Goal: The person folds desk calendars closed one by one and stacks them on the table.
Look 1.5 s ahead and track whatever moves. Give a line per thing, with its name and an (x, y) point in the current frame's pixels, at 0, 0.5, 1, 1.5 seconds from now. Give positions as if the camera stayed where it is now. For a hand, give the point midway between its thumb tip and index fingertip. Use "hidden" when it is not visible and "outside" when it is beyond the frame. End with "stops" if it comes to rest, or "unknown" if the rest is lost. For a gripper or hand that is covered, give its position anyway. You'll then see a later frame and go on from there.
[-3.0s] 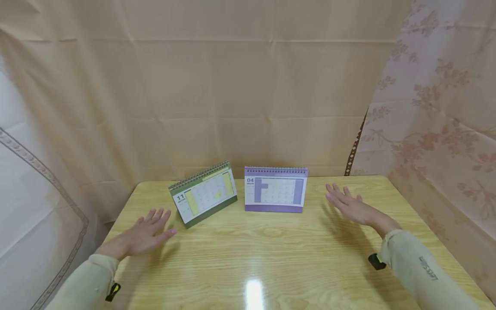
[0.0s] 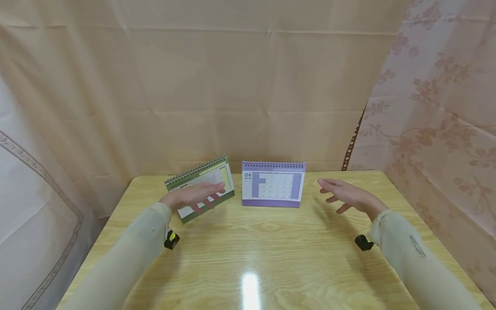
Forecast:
left hand: (225, 188) (228, 184) (237, 172) (245, 162)
right hand: (320, 182) (316, 180) (311, 173) (305, 166)

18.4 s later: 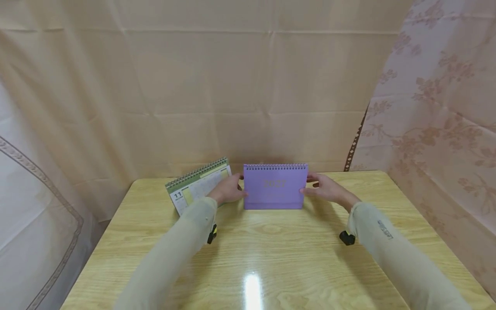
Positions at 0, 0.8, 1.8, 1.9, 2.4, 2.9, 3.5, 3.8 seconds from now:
purple desk calendar: (275, 187) (275, 186) (276, 182) (276, 181) (275, 176) stops
right hand: (301, 183) (306, 186) (305, 183) (306, 181) (306, 174) stops

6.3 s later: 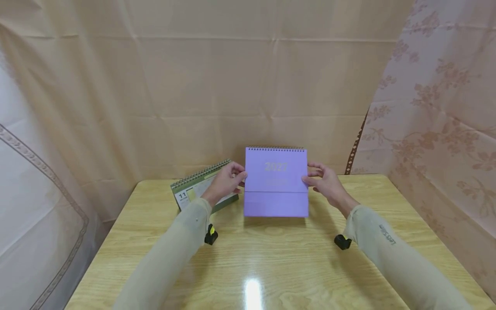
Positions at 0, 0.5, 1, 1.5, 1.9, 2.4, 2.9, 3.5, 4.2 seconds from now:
purple desk calendar: (276, 182) (277, 184) (276, 184) (277, 184) (277, 185) (276, 189) (272, 197) (270, 210) (265, 223)
left hand: (247, 173) (250, 175) (249, 176) (249, 175) (249, 176) (248, 180) (242, 189) (239, 202) (234, 214)
right hand: (305, 171) (305, 175) (304, 174) (305, 175) (305, 174) (304, 177) (300, 184) (298, 195) (296, 210)

